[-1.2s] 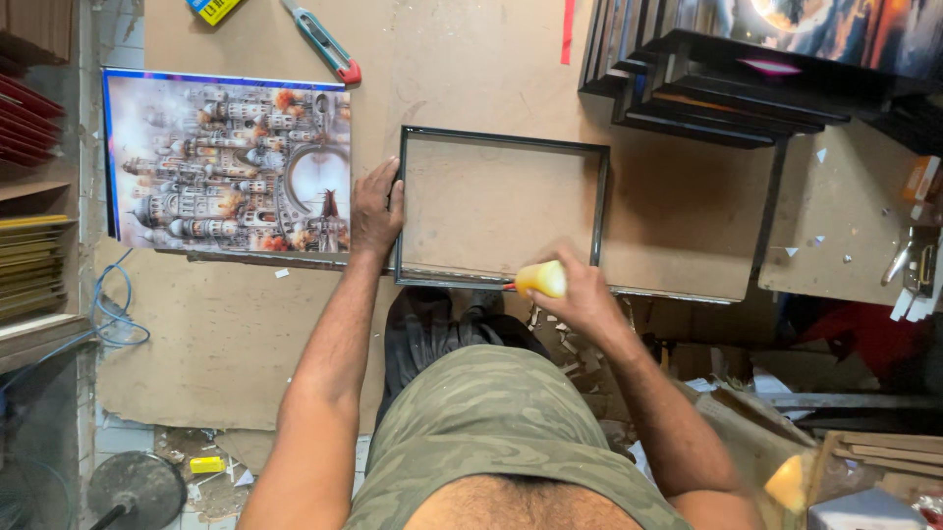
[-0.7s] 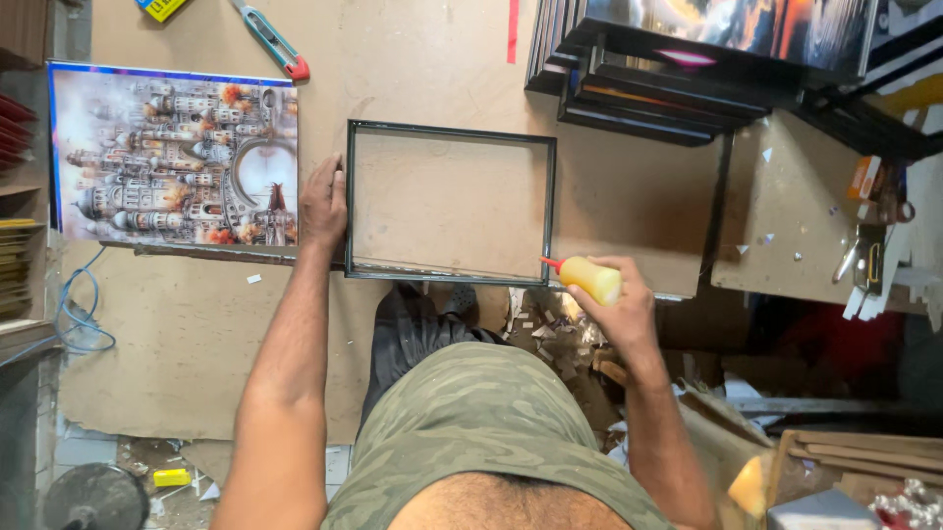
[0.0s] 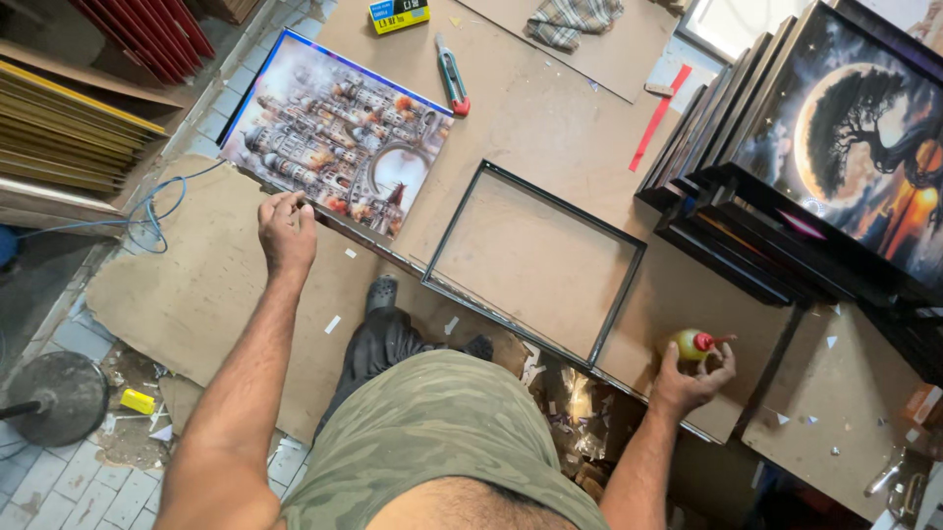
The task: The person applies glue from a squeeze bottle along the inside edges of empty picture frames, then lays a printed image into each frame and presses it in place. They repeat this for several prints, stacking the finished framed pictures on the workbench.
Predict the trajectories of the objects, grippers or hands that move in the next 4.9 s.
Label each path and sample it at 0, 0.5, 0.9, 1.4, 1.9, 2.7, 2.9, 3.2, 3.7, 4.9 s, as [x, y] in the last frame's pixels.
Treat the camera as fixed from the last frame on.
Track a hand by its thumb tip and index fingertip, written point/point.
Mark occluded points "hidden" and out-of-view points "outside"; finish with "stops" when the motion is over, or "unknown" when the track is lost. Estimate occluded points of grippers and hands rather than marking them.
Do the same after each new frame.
black rectangular picture frame: [535, 264] [535, 264] [535, 264] [535, 264] [535, 264] [533, 265] [533, 267] [532, 265] [531, 269] [730, 197]
white and orange castle print: [337, 138] [341, 139] [343, 143] [376, 165] [524, 261] [531, 266] [531, 267] [531, 265] [530, 270] [722, 198]
left hand: [309, 204]/[303, 188] [256, 142]/[238, 117] [258, 154]/[244, 124] [258, 150]/[264, 132] [428, 263]/[436, 234] [434, 273]/[430, 245] [432, 278]/[432, 254] [432, 276]/[431, 256] [448, 252]/[448, 229] [554, 246]/[574, 205]
right hand: [672, 340]/[728, 343] [501, 270]/[510, 265] [379, 219]/[401, 214] [430, 240]/[444, 220] [593, 339]/[612, 323] [600, 357]/[626, 340] [593, 355]/[607, 344] [592, 353]/[604, 340] [533, 348]/[536, 348] [746, 377]/[777, 346]

